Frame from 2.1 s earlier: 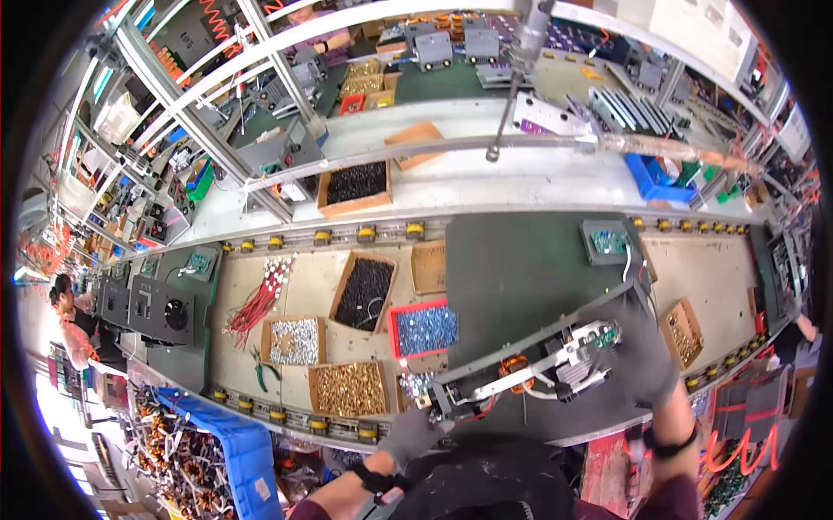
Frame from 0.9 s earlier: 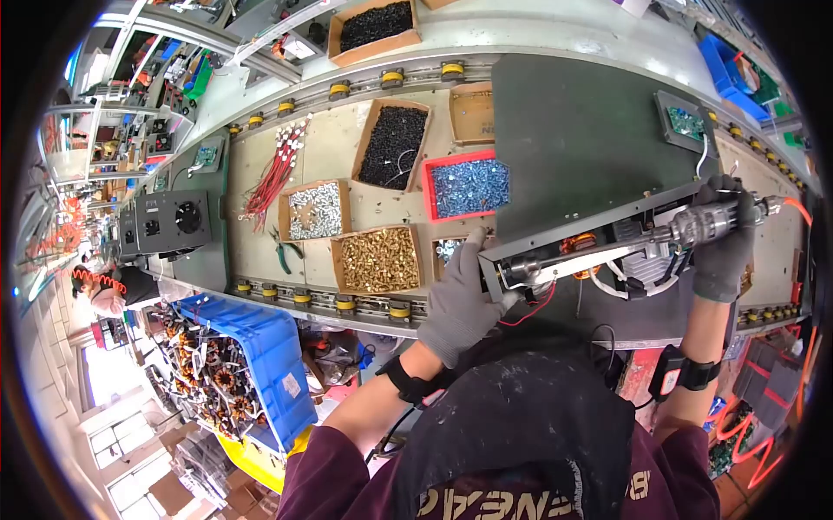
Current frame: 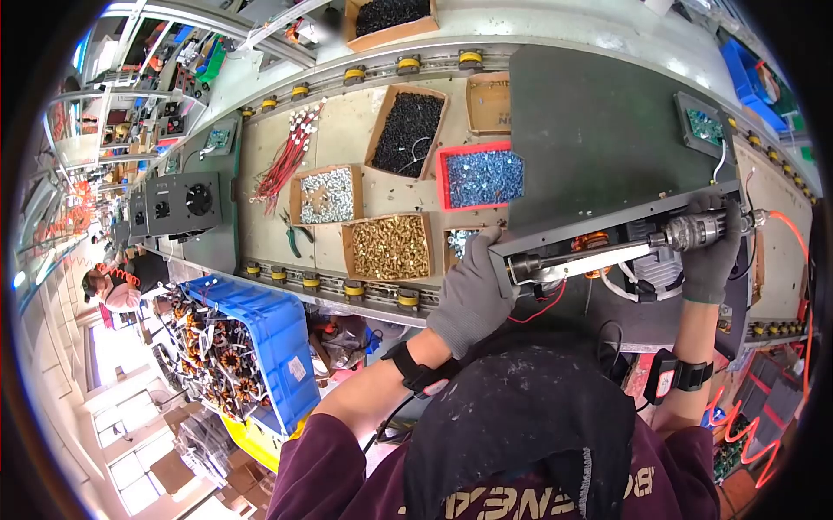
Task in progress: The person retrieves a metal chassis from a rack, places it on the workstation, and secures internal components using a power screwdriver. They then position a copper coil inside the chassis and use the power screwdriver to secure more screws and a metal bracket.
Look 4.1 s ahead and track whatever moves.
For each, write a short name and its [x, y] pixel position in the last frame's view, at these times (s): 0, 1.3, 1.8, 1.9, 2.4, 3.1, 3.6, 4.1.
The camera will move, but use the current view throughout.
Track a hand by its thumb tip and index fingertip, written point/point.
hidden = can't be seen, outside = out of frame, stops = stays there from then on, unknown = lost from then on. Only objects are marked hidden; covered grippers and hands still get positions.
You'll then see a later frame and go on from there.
dark gray metal chassis with copper coil: [618, 247] [642, 245] [658, 222] [658, 223] [662, 340] [572, 353] stops
left hand: [513, 285]/[492, 228] [516, 288]/[493, 234] [510, 163]/[496, 110] [512, 138]/[493, 81] [403, 323]/[377, 296] [421, 463]/[402, 454] outside outside

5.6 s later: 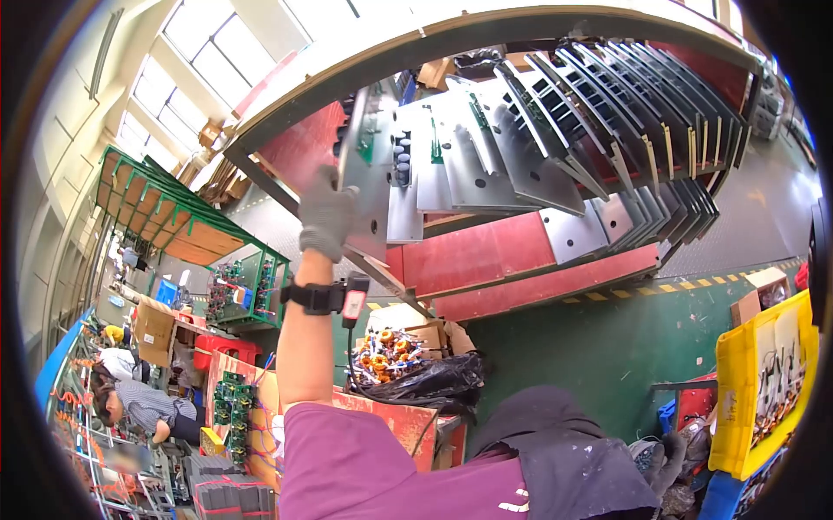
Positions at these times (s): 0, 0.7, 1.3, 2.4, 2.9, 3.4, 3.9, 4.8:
silver metal panel with green circuit board: [368, 169] [623, 462] hidden hidden hidden hidden hidden hidden
left hand: [350, 190]/[337, 184] outside unknown
right hand: [663, 447]/[673, 435] [668, 508]/[704, 501] unknown

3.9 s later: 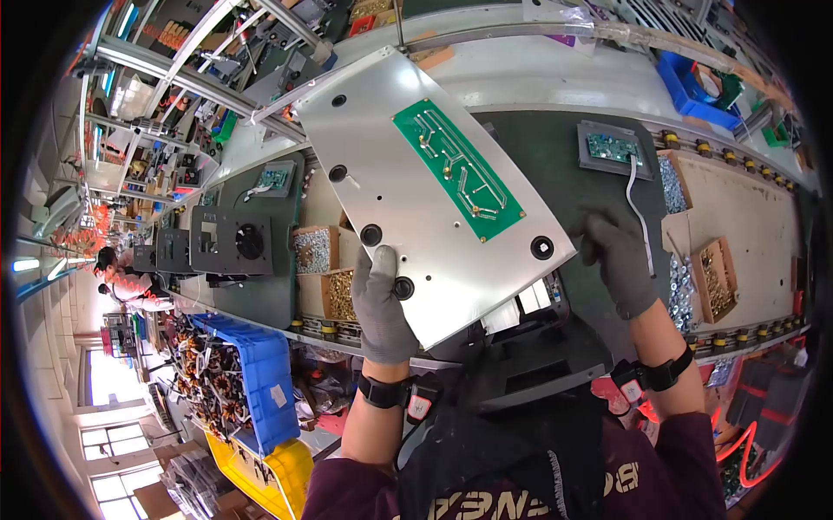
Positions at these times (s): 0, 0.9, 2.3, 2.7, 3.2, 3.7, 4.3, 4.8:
dark gray metal chassis with copper coil: [531, 344] [567, 377] [532, 376] stops
silver metal panel with green circuit board: [429, 201] [485, 239] [488, 247] stops
red and silver power screwdriver: hidden hidden hidden hidden [638, 430] [631, 431] [532, 457] [546, 460]
left hand: [389, 249]/[403, 223] [457, 293]/[460, 274] [452, 324]/[445, 316] [353, 309]/[351, 301] [334, 298]/[337, 294] [429, 391]/[439, 387] [477, 418]/[490, 420] [499, 431]/[509, 422]
right hand: [576, 234]/[564, 219] [634, 281]/[637, 276] [573, 246]/[568, 221] [670, 297]/[674, 277] [629, 444]/[631, 430] [637, 432]/[637, 421] [524, 483]/[545, 461] [545, 485]/[553, 467]

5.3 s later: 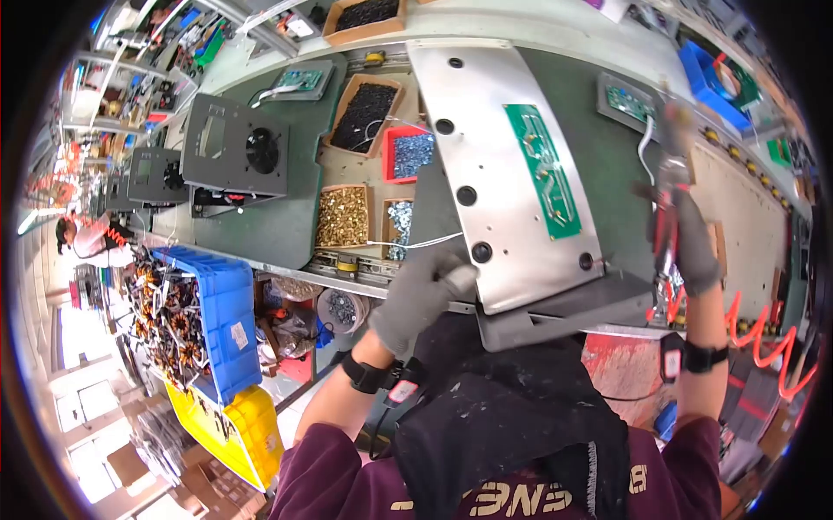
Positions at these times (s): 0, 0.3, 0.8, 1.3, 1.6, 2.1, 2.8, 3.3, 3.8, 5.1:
silver metal panel with green circuit board: [508, 175] [504, 172] [510, 174] [514, 174] [510, 173] [506, 177] [504, 166] [538, 173] [567, 175] [567, 185]
red and silver power screwdriver: [669, 201] [590, 162] [604, 160] [704, 338] [672, 383] [606, 199] [678, 241] [551, 398] [555, 392] [541, 398]
small brass screw: [543, 167] [543, 77] [564, 61] [743, 237] hidden hidden hidden [535, 331] [546, 325] hidden
left hand: [469, 270]/[462, 272] [479, 271]/[461, 275] [486, 292]/[471, 294] [494, 291]/[476, 298] [489, 289]/[461, 292] [487, 284]/[459, 282] [485, 276]/[473, 283] [518, 282]/[505, 298] [543, 284]/[527, 294] [360, 230]/[360, 223]
right hand: [679, 192]/[648, 206] [592, 140]/[581, 166] [608, 145]/[596, 176] [712, 360]/[681, 325] [683, 389]/[659, 358] [602, 178]/[594, 196] [686, 226]/[659, 227] [539, 428]/[546, 398] [532, 418]/[547, 389] [533, 415]/[542, 386]

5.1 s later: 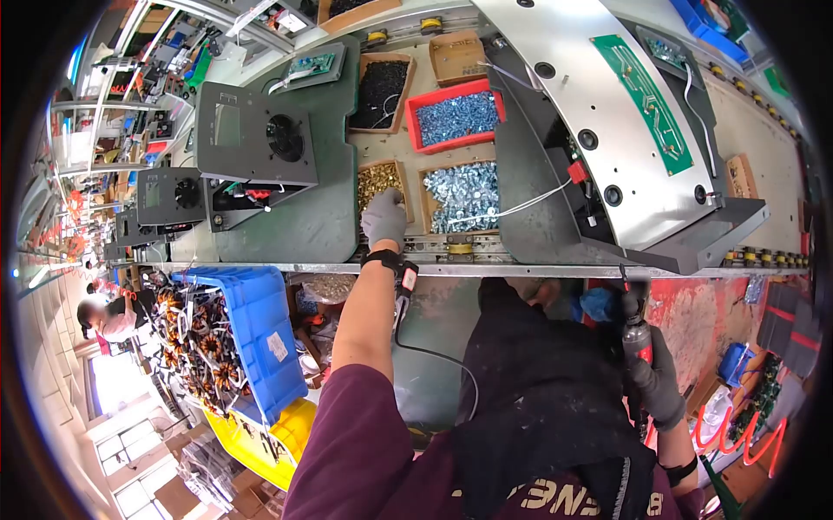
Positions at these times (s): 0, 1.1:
red and silver power screwdriver: [638, 344] [643, 383]
left hand: [397, 207]/[395, 200] [612, 298]/[620, 306]
right hand: [637, 363]/[632, 333] [640, 412]/[644, 364]

